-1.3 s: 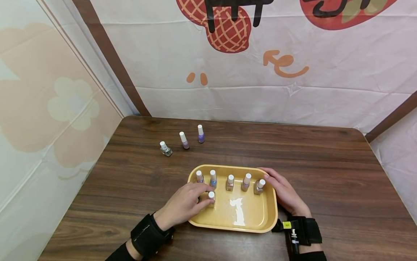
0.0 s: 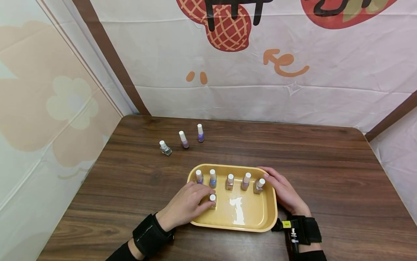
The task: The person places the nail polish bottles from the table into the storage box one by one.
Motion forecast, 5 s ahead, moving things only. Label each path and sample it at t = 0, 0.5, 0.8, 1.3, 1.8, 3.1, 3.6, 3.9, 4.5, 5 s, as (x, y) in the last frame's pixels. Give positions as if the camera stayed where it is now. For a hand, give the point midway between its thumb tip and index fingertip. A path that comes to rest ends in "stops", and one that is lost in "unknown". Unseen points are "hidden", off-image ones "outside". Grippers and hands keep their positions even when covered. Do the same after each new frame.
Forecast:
left hand: (206, 200) (206, 200) (206, 200) (206, 200) (206, 200) (161, 158) (152, 150) (151, 148) (153, 147) (154, 146)

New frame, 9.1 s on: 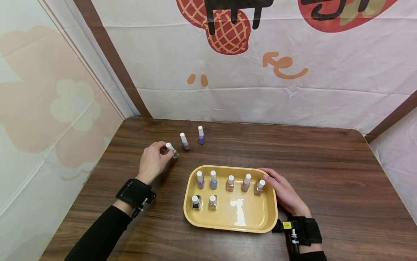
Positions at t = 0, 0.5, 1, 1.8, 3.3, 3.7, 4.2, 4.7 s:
green glitter nail polish bottle: (172, 150) (177, 150) (185, 153) (195, 159) (218, 183) (225, 190) (228, 199) (231, 204)
left hand: (163, 150) (168, 150) (175, 152) (186, 159) (208, 185) (215, 191) (219, 200) (222, 205)

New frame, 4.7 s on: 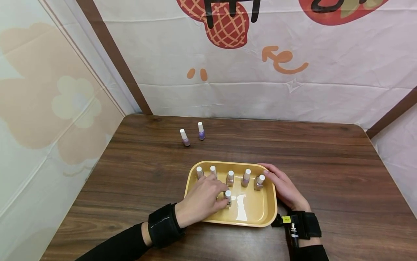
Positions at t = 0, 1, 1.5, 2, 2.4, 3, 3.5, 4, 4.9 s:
left hand: (219, 198) (220, 201) (220, 201) (220, 201) (220, 201) (220, 201) (219, 201) (221, 202) (208, 171)

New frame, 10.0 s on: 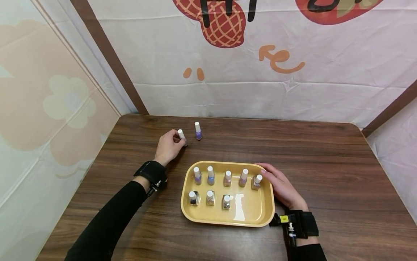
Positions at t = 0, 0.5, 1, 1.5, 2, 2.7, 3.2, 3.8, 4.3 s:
mauve nail polish bottle: (182, 138) (182, 138) (181, 138) (182, 136) (184, 136) (190, 133) (202, 141) (213, 148) (221, 156)
left hand: (174, 138) (174, 138) (173, 138) (174, 138) (176, 138) (182, 137) (195, 144) (204, 152) (211, 160)

